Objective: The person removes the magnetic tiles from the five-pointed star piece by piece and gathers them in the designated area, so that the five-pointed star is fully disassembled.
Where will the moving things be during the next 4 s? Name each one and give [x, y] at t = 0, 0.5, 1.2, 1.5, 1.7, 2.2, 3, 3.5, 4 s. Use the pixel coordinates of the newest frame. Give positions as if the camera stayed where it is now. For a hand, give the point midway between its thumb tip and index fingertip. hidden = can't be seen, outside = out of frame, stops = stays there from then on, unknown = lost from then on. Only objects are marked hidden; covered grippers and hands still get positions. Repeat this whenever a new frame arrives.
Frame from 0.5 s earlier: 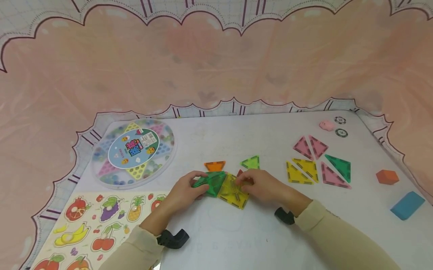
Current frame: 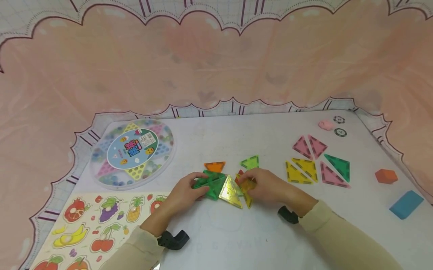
yellow triangular magnetic tile: [246, 192] [276, 168] [278, 139] stops
right hand: [239, 187] [269, 162] [274, 137] [273, 134] [272, 134] [241, 189] [227, 197] [227, 191] [233, 187]

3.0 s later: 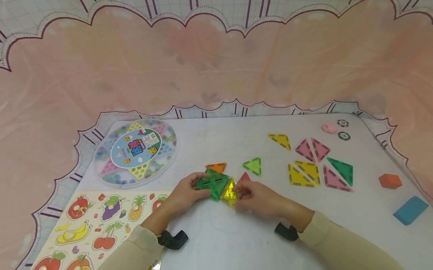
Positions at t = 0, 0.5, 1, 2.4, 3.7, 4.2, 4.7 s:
yellow triangular magnetic tile: [230, 193] [229, 192] [231, 190] [273, 151] stops
dark green triangular magnetic tile: [216, 188] [217, 186] [215, 186] [215, 186] [212, 182] [214, 182] [217, 177]
dark green triangular magnetic tile: [214, 175] [213, 174] [212, 175] [212, 175] [218, 172] [221, 172] [224, 166]
orange triangular magnetic tile: [217, 167] [217, 167] [217, 167] [217, 167] [231, 174] [231, 181] [231, 181]
light green triangular magnetic tile: [239, 191] [239, 191] [239, 191] [239, 191] [226, 197] [217, 197] [217, 197]
red triangular magnetic tile: [244, 179] [244, 179] [244, 179] [244, 179] [242, 203] [230, 206] [230, 206]
left hand: [206, 183] [205, 180] [205, 181] [205, 181] [204, 174] [203, 167] [206, 180]
right hand: [229, 198] [229, 193] [235, 189] [274, 153] [234, 170] [222, 175] [225, 174]

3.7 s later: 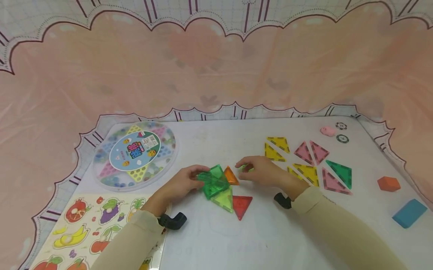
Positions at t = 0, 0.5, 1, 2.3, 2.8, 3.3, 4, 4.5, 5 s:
dark green triangular magnetic tile: [211, 184] [213, 185] [216, 179] [206, 179] [206, 158] [226, 150] stops
dark green triangular magnetic tile: [216, 175] [220, 174] [223, 169] [222, 170] [243, 149] [250, 140] [246, 144] stops
orange triangular magnetic tile: [230, 177] [229, 184] [229, 184] [229, 184] [229, 184] [229, 184] [229, 184] [229, 184] [224, 185]
light green triangular magnetic tile: [225, 200] [215, 200] [215, 200] [215, 200] [215, 200] [215, 200] [215, 200] [215, 200] [214, 204]
red triangular magnetic tile: [241, 205] [229, 209] stops
left hand: [203, 177] [202, 170] [205, 183] [197, 185] [199, 163] [219, 151] [221, 151] [213, 177] [209, 184]
right hand: [233, 172] [221, 178] [224, 176] [223, 176] [243, 156] [248, 142] [246, 143] [244, 165] [237, 179]

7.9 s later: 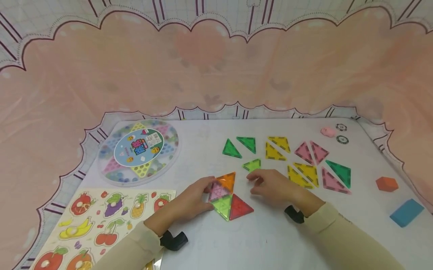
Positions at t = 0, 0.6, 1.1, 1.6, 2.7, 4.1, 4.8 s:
orange triangular magnetic tile: [227, 181] [228, 180] [228, 180] [226, 182] [215, 186] [217, 183] [218, 194]
light green triangular magnetic tile: [253, 166] [252, 171] [247, 176] [257, 174] [269, 168] stops
light green triangular magnetic tile: [223, 207] [224, 206] [225, 207] [223, 209] [229, 211] [231, 212] [240, 208]
red triangular magnetic tile: [239, 208] [240, 208] [240, 208] [237, 209] [242, 202] [279, 198] [287, 198]
pink triangular magnetic tile: [218, 193] [219, 192] [219, 192] [217, 194] [216, 203] [219, 201] [223, 210]
left hand: [211, 192] [216, 194] [219, 192] [218, 195] [207, 204] [220, 197] [216, 203]
right hand: [243, 186] [249, 183] [244, 179] [251, 175] [240, 200] [272, 194] [247, 208]

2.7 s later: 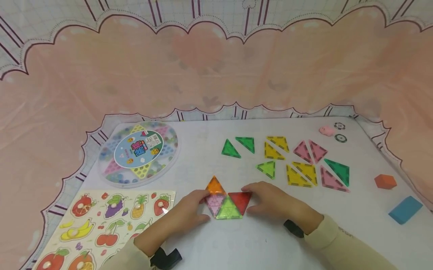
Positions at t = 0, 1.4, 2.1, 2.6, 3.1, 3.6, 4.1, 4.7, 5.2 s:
orange triangular magnetic tile: [214, 186] [216, 183] [217, 194] [218, 200] [216, 199] [213, 200] [212, 201] [212, 198] [209, 190]
light green triangular magnetic tile: [228, 210] [230, 212] [238, 208] [240, 207] [240, 207] [236, 206] [256, 185] [262, 183] [262, 183]
red triangular magnetic tile: [241, 201] [277, 197] [285, 197] stops
pink triangular magnetic tile: [215, 203] [218, 200] [223, 209] [227, 211] [228, 209] [224, 210] [225, 209] [225, 204] [228, 199]
left hand: [206, 204] [219, 197] [215, 203] [219, 203] [219, 201] [214, 201] [213, 202] [209, 201] [206, 193]
right hand: [239, 200] [270, 193] [246, 207] [231, 206] [229, 208] [227, 206] [247, 184] [226, 200] [224, 196]

